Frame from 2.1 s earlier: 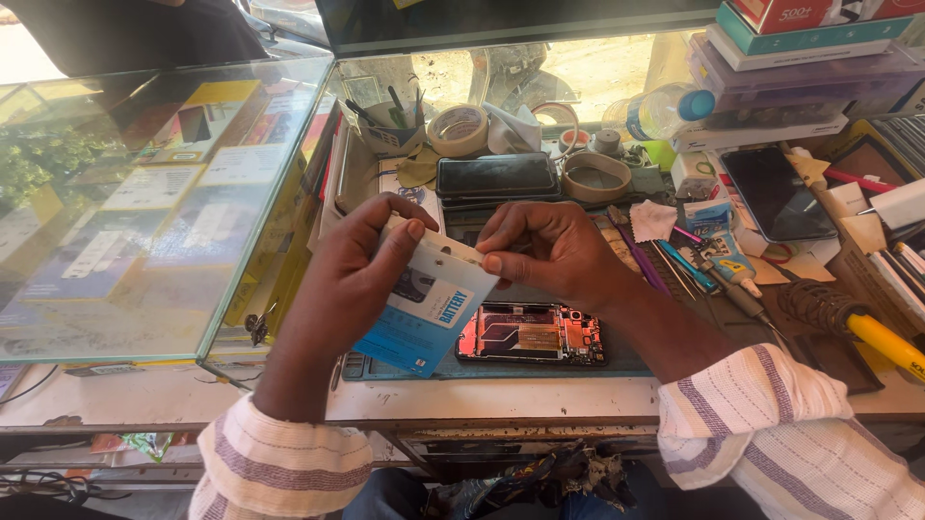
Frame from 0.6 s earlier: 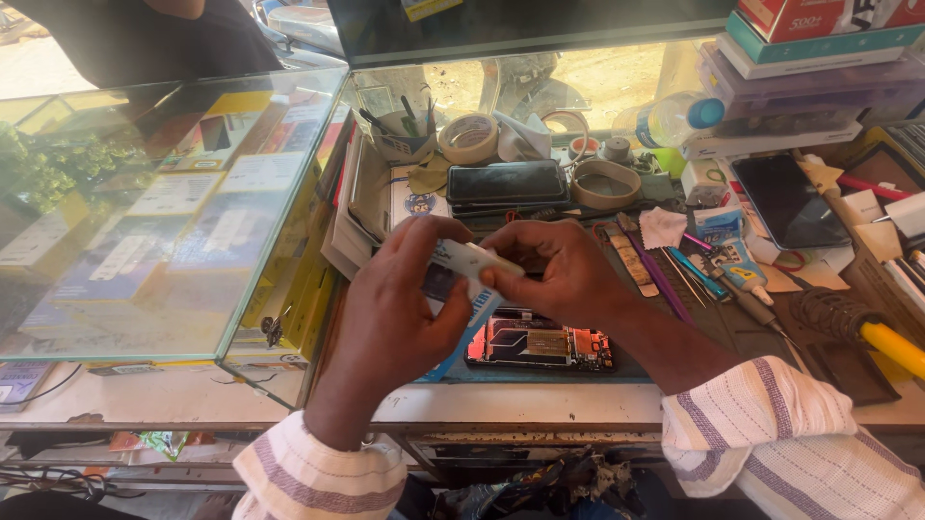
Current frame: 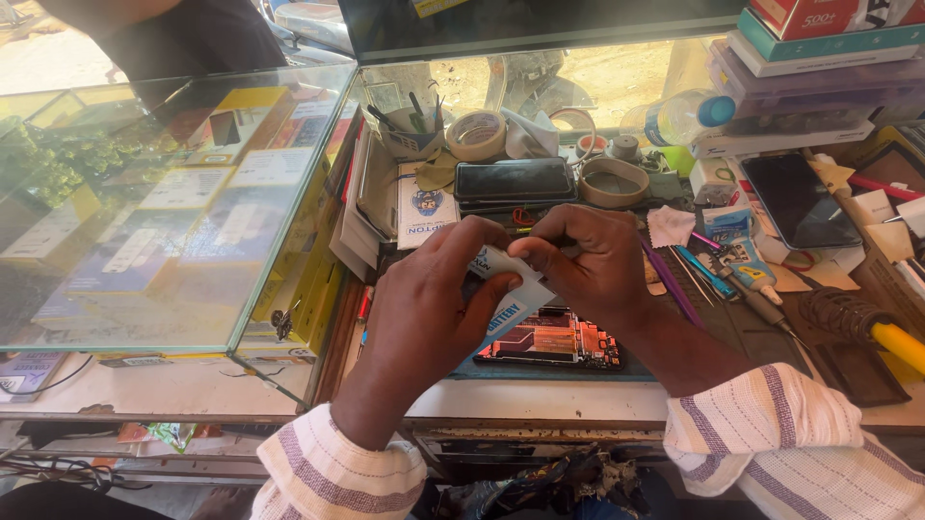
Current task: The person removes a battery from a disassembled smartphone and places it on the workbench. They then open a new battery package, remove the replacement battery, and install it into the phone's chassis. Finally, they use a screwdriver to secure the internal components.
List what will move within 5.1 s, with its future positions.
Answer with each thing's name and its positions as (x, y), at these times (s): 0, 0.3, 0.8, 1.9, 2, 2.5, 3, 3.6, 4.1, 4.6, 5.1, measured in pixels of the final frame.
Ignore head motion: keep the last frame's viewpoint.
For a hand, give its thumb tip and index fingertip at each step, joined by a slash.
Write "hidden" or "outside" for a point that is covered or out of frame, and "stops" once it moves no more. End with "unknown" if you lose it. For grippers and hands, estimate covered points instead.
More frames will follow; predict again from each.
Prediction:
blue and white battery package: (499, 293) (438, 275) (168, 131) hidden hidden hidden hidden hidden hidden hidden hidden
opened smartphone chassis: (546, 341) (546, 341) (546, 341) (546, 341) (546, 341) (546, 341) (546, 341) (546, 341) (564, 342) (549, 321) (509, 210)
black phone battery with yellow sticker: hidden (519, 258) (519, 258) (519, 258) (519, 258) (498, 244) (498, 240) (532, 176) (570, 133) (600, 135) (586, 131)
left hand: (517, 274)/(502, 240) (430, 203)/(412, 159) (36, 60)/outside (506, 310)/(494, 263) (503, 316)/(501, 278) (504, 261)/(504, 213) (498, 279)/(512, 217) (541, 223)/(499, 116) (577, 383)/(594, 287) (586, 294)/(582, 273) (483, 171)/(481, 173)
right hand: (521, 246)/(530, 252) (569, 198)/(548, 219) (521, 232)/(535, 236) (558, 220)/(569, 214) (550, 246)/(554, 226) (549, 260)/(546, 243) (543, 278)/(536, 232) (572, 230)/(568, 162) (585, 181)/(608, 132) (651, 146)/(606, 146) (600, 153)/(603, 140)

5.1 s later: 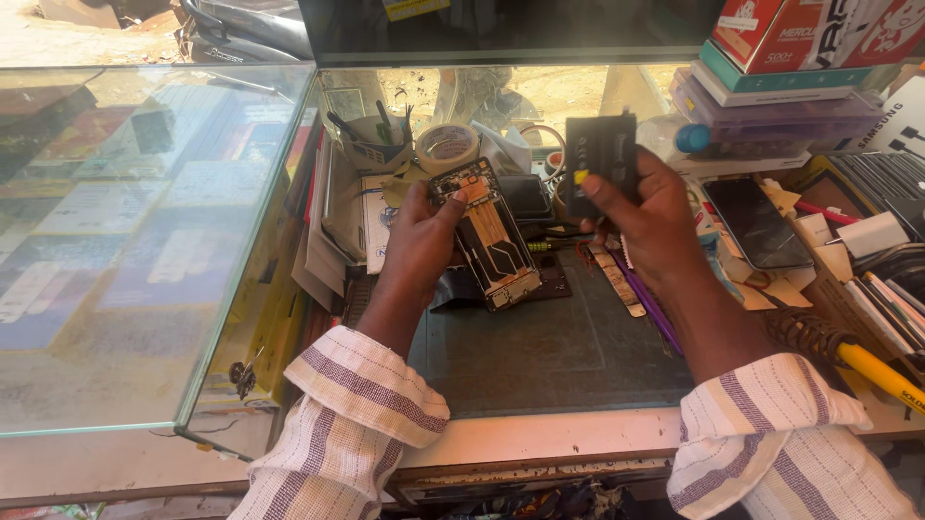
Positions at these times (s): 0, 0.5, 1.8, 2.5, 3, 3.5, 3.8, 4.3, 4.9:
opened smartphone chassis: (486, 234) (506, 238) (509, 212) (515, 215) (498, 207) (500, 210) (503, 213) (521, 227) (528, 237)
black phone battery with yellow sticker: (601, 166) (527, 231) (517, 233) (523, 233) (506, 221) (507, 223) (511, 227) (523, 243) (527, 252)
left hand: (460, 193)/(454, 194) (488, 208)/(481, 194) (487, 214)/(486, 172) (491, 216)/(491, 171) (473, 206)/(472, 159) (488, 226)/(460, 160) (489, 233)/(468, 156) (505, 242)/(506, 173) (510, 251)/(518, 187)
right hand: (590, 181)/(588, 166) (531, 236)/(523, 227) (536, 220)/(538, 203) (545, 226)/(555, 219) (535, 245)/(533, 207) (537, 236)/(534, 209) (546, 225)/(535, 223) (550, 216)/(548, 218) (555, 217)/(552, 206)

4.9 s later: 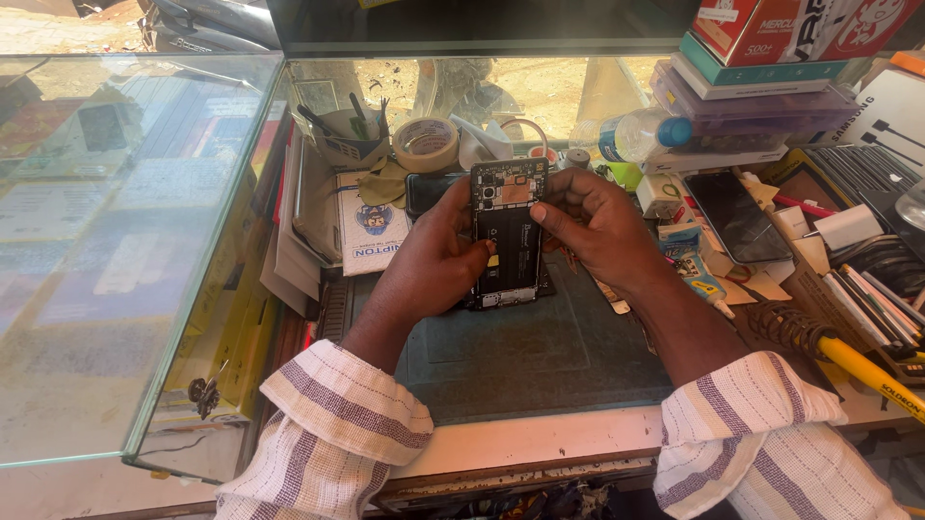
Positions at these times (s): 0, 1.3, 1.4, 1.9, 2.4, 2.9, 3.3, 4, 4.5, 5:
opened smartphone chassis: (507, 233) (513, 230) (514, 231) (511, 214) (553, 331) (537, 354) stops
black phone battery with yellow sticker: (507, 248) (512, 245) (514, 247) (497, 233) (550, 332) (529, 346) (522, 344) stops
black motherboard cover with film flap: (452, 288) (452, 288) (452, 288) (452, 288) (452, 288) (470, 286) (466, 258) (500, 238) (504, 232) (499, 362)
left hand: (490, 248)/(496, 181) (497, 248)/(499, 175) (498, 250)/(500, 178) (501, 231)/(487, 160) (478, 220)/(468, 201) (457, 308)/(463, 255) (469, 273)/(471, 227) (504, 227)/(481, 195) (487, 214)/(474, 237) (445, 314)/(433, 292)
right hand: (534, 211)/(531, 200) (543, 207)/(538, 193) (542, 206)/(538, 190) (544, 197)/(531, 187) (556, 312)/(539, 301) (530, 344)/(522, 323) (517, 301)/(509, 285) (533, 218)/(537, 219) (528, 217)/(523, 191) (491, 352)/(477, 330)

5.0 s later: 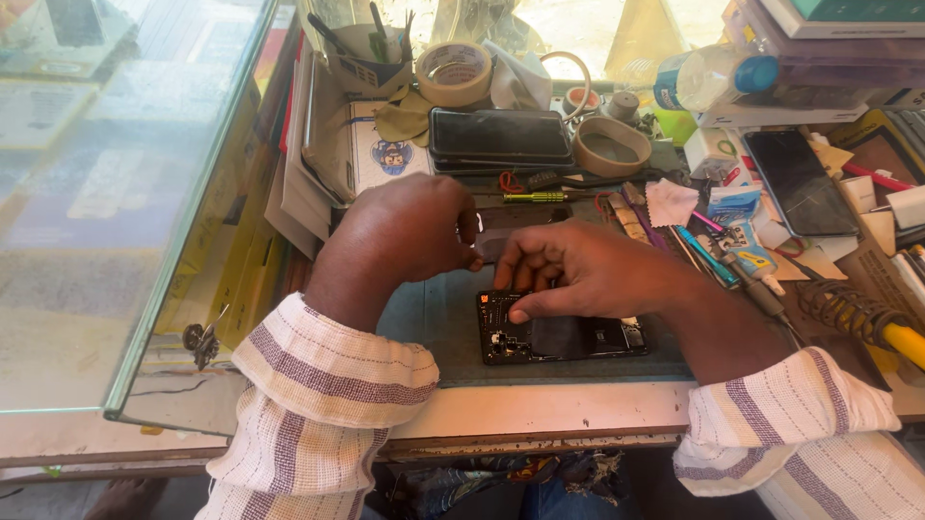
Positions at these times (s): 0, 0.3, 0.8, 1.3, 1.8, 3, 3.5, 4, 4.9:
left hand: (467, 271)/(455, 245) (479, 275)/(465, 247) (501, 418)/(472, 358) (514, 411)/(489, 357) (526, 404)/(493, 373) (520, 399)/(494, 354) stops
right hand: (516, 316)/(502, 291) (511, 313)/(494, 288) (507, 339)/(489, 290) (507, 344)/(491, 302) (516, 321)/(495, 307) (506, 320)/(490, 300) (502, 327)/(489, 303) (504, 325)/(490, 306) (536, 303)/(523, 302)

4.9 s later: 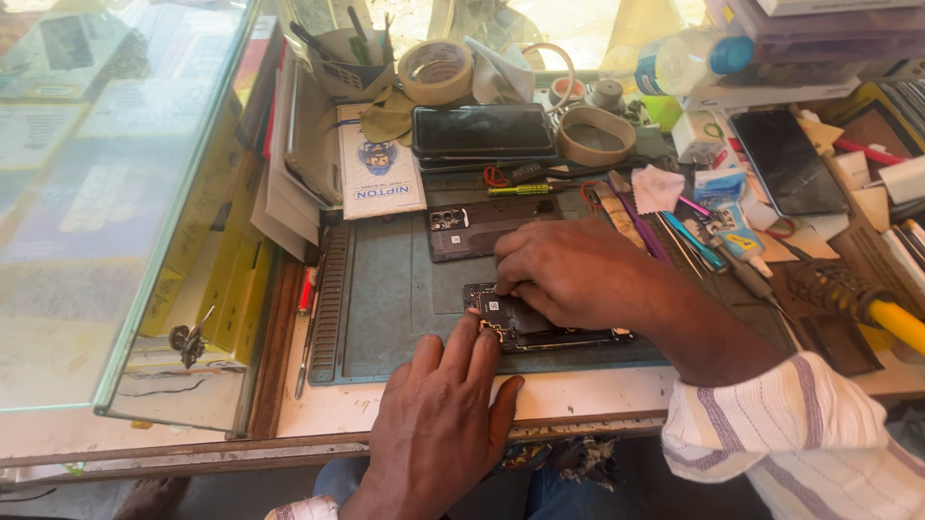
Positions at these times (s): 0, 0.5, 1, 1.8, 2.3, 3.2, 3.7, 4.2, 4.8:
gray precision screwdriver: (753, 279) (753, 279) (753, 279) (753, 279) (744, 261) (729, 228) (580, 128) (558, 157) (547, 161)
left hand: (512, 386)/(485, 341) (531, 388)/(492, 317) (562, 432)/(492, 316) (557, 442)/(497, 302) (549, 437)/(494, 305) (555, 438)/(496, 304) stops
right hand: (522, 293)/(511, 292) (526, 306)/(514, 301) (520, 296)/(507, 288) (677, 203)/(667, 195) (720, 255)/(707, 231) (723, 240)/(723, 217) (563, 117)/(589, 53) (538, 174)/(541, 117) (522, 182)/(527, 108)

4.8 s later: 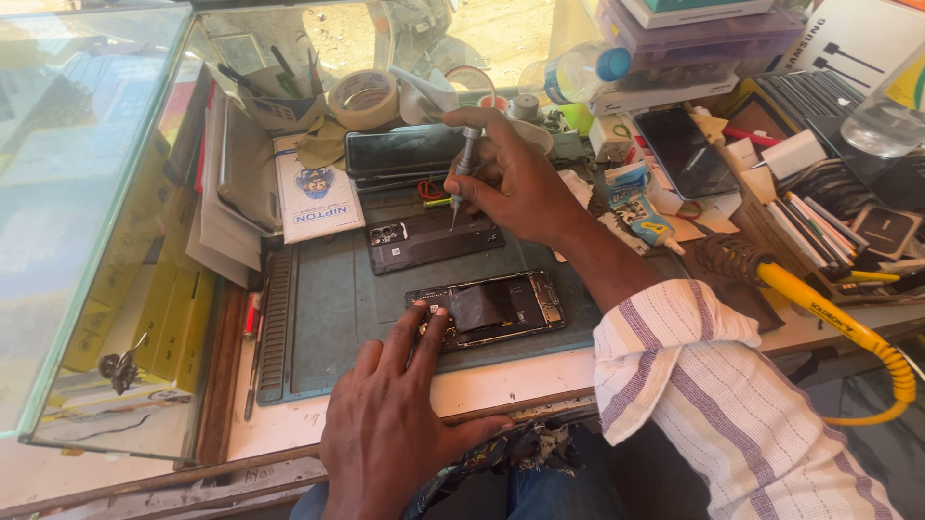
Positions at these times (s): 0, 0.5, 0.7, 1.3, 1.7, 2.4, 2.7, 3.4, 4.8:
gray precision screwdriver: (464, 168) (411, 235) (406, 235) (404, 232) (400, 232) (402, 236) (400, 238) (395, 262) (415, 246)
right hand: (450, 190)/(447, 122) (405, 264)/(383, 188) (400, 265)/(379, 190) (396, 261)/(381, 189) (395, 260)/(381, 189) (399, 266)/(386, 196) (398, 268)/(380, 199) (406, 282)/(373, 227) (405, 275)/(373, 217)

